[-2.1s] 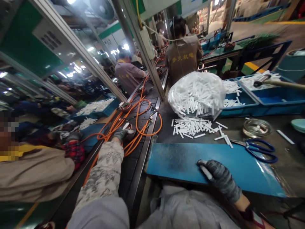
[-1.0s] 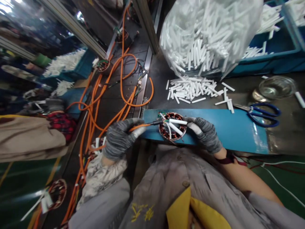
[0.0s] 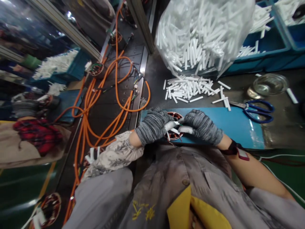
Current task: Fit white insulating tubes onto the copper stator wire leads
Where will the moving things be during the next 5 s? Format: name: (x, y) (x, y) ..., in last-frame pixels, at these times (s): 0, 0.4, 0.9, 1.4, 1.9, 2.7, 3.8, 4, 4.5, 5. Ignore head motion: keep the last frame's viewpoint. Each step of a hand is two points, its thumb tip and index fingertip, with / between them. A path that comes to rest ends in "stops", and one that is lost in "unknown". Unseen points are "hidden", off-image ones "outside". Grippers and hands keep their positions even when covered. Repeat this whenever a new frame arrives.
copper stator with orange cable: (173, 126) (173, 125) (173, 126) (175, 125) (172, 126) (172, 127) (173, 128) (175, 128) (167, 119) (166, 120)
right hand: (177, 128)/(177, 123) (176, 128)/(176, 123) (175, 125)/(179, 125) (182, 126)/(178, 112) (198, 133)/(194, 125) (181, 130)/(173, 121) (174, 127)/(174, 122) (188, 126)/(188, 118) (175, 128)/(173, 122) (165, 127)/(171, 137)

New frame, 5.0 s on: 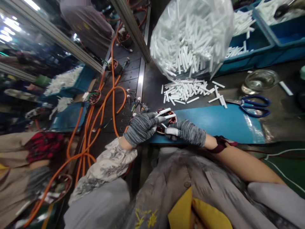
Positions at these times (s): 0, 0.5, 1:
left hand: (155, 124)/(165, 118) (174, 138)/(176, 127) (173, 131)/(174, 121)
right hand: (164, 128)/(171, 137) (194, 114)/(192, 114) (195, 120)/(193, 117)

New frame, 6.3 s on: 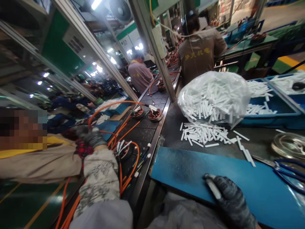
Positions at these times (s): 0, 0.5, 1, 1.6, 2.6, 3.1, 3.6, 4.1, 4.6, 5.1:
copper stator with orange cable: (155, 115) (153, 123) (150, 130) (189, 169) (192, 175) (195, 176) (194, 174) (193, 173) stops
right hand: (216, 184)/(205, 180) (213, 183)/(204, 178) (210, 182)/(205, 178) (213, 180)/(208, 174) (192, 176)/(196, 181) (207, 183)/(207, 168) (202, 186)/(193, 172) (198, 180)/(189, 173) (195, 174)/(196, 173) (208, 194)/(207, 190)

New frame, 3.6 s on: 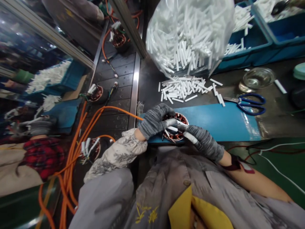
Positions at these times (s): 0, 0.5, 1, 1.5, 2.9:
copper stator with orange cable: (176, 127) (176, 126) (176, 125) (175, 125) (165, 114)
left hand: (177, 121)/(176, 117) (171, 126)/(173, 126) (176, 127)/(176, 123) (177, 129)/(177, 110) (161, 129)/(165, 120)
right hand: (184, 134)/(175, 126) (180, 130)/(172, 128) (177, 127)/(178, 126) (189, 138)/(188, 136) (189, 115)/(183, 114)

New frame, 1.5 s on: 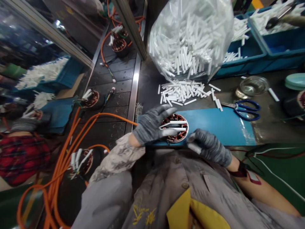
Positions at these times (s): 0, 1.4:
copper stator with orange cable: (175, 128) (165, 117)
left hand: (177, 132)/(177, 113) (160, 131)/(164, 123)
right hand: (188, 141)/(187, 139) (189, 118)/(183, 117)

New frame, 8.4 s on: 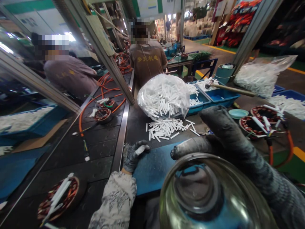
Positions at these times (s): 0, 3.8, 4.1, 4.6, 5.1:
copper stator with orange cable: (102, 115) (102, 115) (102, 115) (95, 131) (102, 156)

